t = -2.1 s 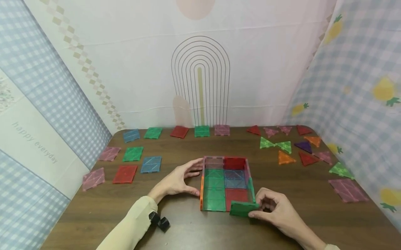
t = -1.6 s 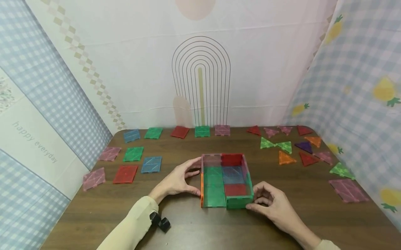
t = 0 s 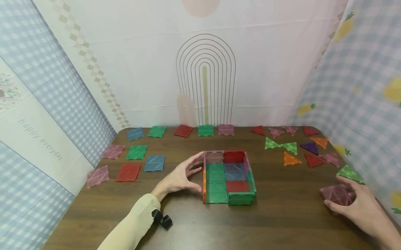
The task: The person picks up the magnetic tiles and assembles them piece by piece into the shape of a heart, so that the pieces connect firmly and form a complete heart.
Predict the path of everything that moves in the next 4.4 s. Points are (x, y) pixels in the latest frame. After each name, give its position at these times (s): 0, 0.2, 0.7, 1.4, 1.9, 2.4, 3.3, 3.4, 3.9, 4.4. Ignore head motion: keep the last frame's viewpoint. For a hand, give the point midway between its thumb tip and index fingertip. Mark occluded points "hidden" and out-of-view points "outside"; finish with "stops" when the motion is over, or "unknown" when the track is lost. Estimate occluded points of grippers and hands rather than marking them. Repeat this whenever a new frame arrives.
pink square tile: (337, 195) (326, 196) (281, 204) (232, 213) (217, 207) (218, 198) stops
left hand: (205, 168) (206, 161) (207, 160) (207, 160) (207, 160) (207, 160) (208, 160) (207, 156) (204, 137) (206, 141)
right hand: (332, 187) (317, 190) (287, 206) (245, 212) (230, 207) (231, 205) (252, 184) (252, 182) stops

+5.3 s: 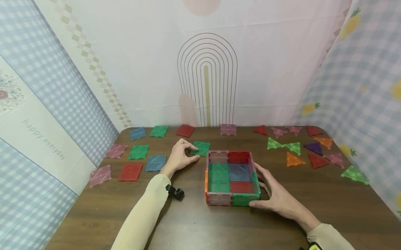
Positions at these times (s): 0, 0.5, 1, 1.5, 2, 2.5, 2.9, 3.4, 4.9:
multicolored magnetic tile box: (232, 178) (232, 178) (232, 178) (231, 178) (229, 179) (218, 178) stops
green square tile: (246, 199) (246, 199) (246, 199) (246, 199) (243, 201) (232, 199) stops
pink square tile: (219, 199) (219, 199) (219, 199) (219, 199) (217, 201) (206, 199) stops
green square tile: (200, 149) (199, 154) (211, 148) (218, 158) (215, 160) (206, 159) stops
pink square tile: (228, 130) (228, 130) (228, 130) (228, 130) (228, 130) (228, 130) (228, 130) (228, 130) (240, 138)
left hand: (200, 153) (201, 152) (211, 150) (220, 159) (206, 161) (196, 168) stops
right hand: (253, 180) (253, 180) (253, 180) (253, 180) (251, 181) (245, 167) (244, 143) (241, 138) (245, 139)

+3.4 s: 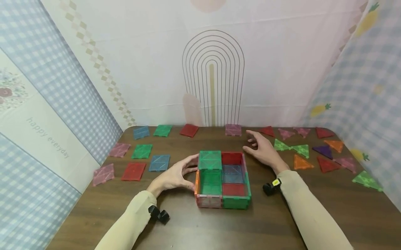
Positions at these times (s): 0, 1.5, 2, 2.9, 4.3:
multicolored magnetic tile box: (222, 180) (222, 180) (222, 180) (223, 178) (235, 179)
green square tile: (237, 202) (237, 202) (237, 202) (237, 202) (249, 202)
pink square tile: (210, 201) (210, 201) (210, 201) (210, 201) (222, 200)
green square tile: (210, 160) (210, 160) (210, 160) (210, 160) (222, 159)
pink square tile: (233, 130) (245, 139) (233, 155) (233, 160) (245, 160)
left hand: (200, 169) (201, 169) (201, 169) (202, 169) (164, 162)
right hand: (246, 139) (250, 140) (237, 153) (248, 167) (260, 170)

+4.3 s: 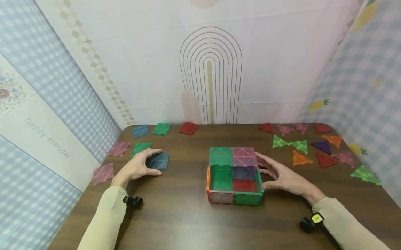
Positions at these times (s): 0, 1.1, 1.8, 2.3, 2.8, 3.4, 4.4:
blue square tile: (159, 161) (222, 176) (224, 179) stops
red square tile: (188, 128) (188, 128) (188, 128) (188, 128) (190, 130) (193, 149) (215, 147)
left hand: (163, 161) (225, 177) (205, 147) (195, 140) (196, 142) (193, 158) (214, 147)

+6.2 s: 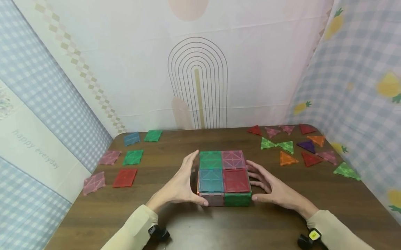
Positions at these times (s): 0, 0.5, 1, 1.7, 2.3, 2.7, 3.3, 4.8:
multicolored magnetic tile box: (224, 178) (217, 175) (195, 163) (182, 160) stops
green square tile: (238, 200) (231, 195) (206, 181) (193, 176) stops
pink square tile: (214, 200) (207, 195) (184, 181) (170, 178) stops
green square tile: (211, 160) (204, 156) (186, 147) (173, 145) stops
pink square tile: (233, 160) (228, 156) (206, 146) (192, 143) stops
blue square tile: (211, 181) (204, 175) (183, 164) (170, 161) stops
red square tile: (237, 181) (230, 175) (206, 163) (191, 160) stops
orange triangle tile: (287, 159) (287, 159) (287, 159) (287, 159) (286, 160) (276, 160) (246, 170) (239, 174)
red triangle tile: (310, 160) (310, 160) (310, 160) (310, 160) (310, 160) (310, 160) (310, 160) (302, 163)
left hand: (206, 176) (200, 177) (180, 169) (167, 167) (167, 165) (169, 152) (240, 169) (239, 171)
right hand: (251, 177) (241, 176) (216, 166) (211, 166) (282, 158) (277, 165) (251, 178) (299, 160)

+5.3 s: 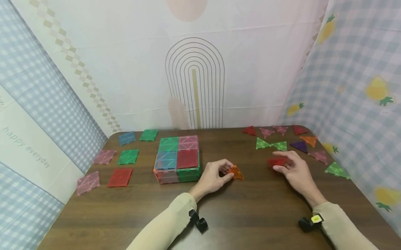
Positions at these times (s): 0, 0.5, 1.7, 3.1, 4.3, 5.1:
orange triangle tile: (236, 172) (235, 172) (236, 173) (235, 173) (235, 163) (205, 147)
red triangle tile: (278, 162) (245, 170) (245, 171) (246, 171) (245, 165) (211, 149)
light green triangle tile: (336, 170) (336, 170) (336, 170) (280, 178) (255, 170) (218, 155)
left hand: (235, 172) (235, 171) (235, 171) (235, 172) (232, 183) (222, 191)
right hand: (274, 161) (245, 169) (334, 156) (275, 178) (250, 171) (218, 157)

